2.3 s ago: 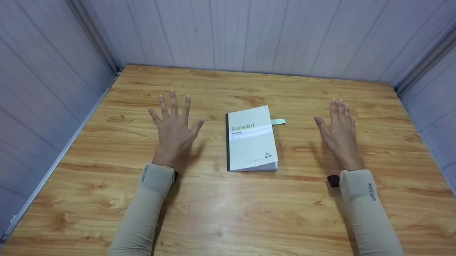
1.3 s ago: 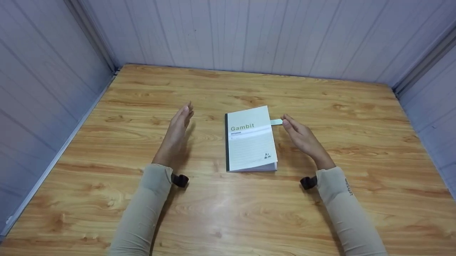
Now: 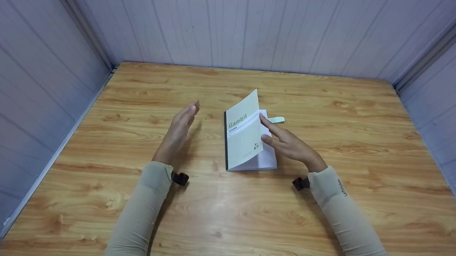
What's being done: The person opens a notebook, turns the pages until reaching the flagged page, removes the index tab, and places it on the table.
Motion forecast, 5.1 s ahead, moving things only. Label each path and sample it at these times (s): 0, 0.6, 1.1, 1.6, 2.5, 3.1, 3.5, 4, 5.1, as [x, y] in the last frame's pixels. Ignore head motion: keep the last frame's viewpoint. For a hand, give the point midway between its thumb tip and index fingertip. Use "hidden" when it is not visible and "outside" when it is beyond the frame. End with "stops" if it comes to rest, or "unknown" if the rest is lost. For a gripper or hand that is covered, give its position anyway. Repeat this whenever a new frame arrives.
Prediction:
pale Gambit notebook: [249, 137] [249, 137] [248, 137] [243, 137] [238, 135] [241, 137] stops
left hand: [193, 102] [207, 103] [217, 110] [215, 114] [205, 128] [204, 141] stops
right hand: [258, 124] [237, 131] [228, 136] [234, 136] [255, 147] [265, 147] [269, 148] stops

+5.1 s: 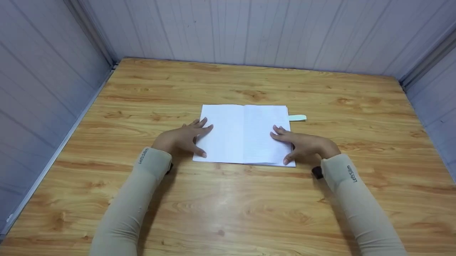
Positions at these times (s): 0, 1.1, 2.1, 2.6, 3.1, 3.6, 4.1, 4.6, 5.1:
right hand: [275, 146] [274, 146] [274, 145] [274, 146] [274, 144] [282, 131] [283, 127] [281, 132] unknown

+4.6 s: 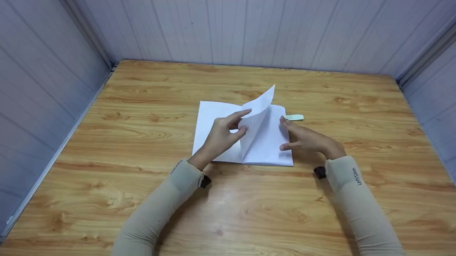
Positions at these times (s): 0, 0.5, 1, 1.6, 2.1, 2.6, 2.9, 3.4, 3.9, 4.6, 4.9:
left hand: [246, 118] [235, 117] [230, 117] [220, 126] [216, 137] [215, 142] stops

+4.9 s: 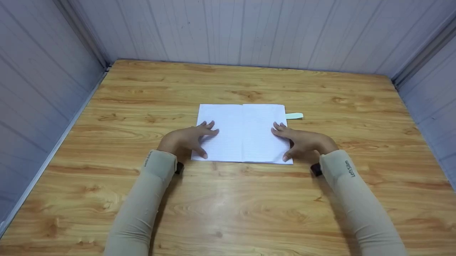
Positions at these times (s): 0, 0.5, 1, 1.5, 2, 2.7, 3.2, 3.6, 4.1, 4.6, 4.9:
right hand: [275, 142] [273, 140] [273, 140] [274, 140] [273, 140] [272, 139] [272, 139] [273, 138] [277, 128] [281, 121] [282, 120]

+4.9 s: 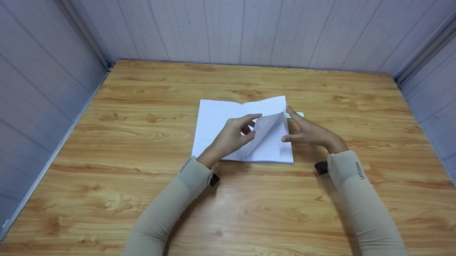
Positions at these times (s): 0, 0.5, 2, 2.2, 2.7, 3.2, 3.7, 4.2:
left hand: [256, 123] [253, 121] [225, 122] [223, 125] [217, 134] [211, 143] [209, 143] unknown
right hand: [282, 120] [279, 125] [275, 134] unknown

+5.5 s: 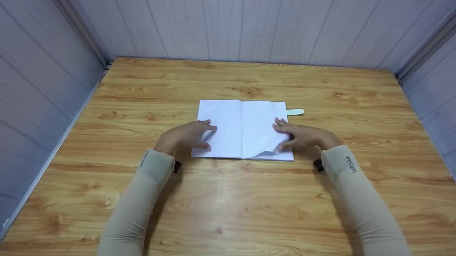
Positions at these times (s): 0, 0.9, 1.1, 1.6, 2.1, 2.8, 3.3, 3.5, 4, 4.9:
left hand: [211, 137] [256, 137] [263, 141] [270, 147] [269, 144] [266, 132] [256, 121] [247, 118] [228, 113] [209, 119]

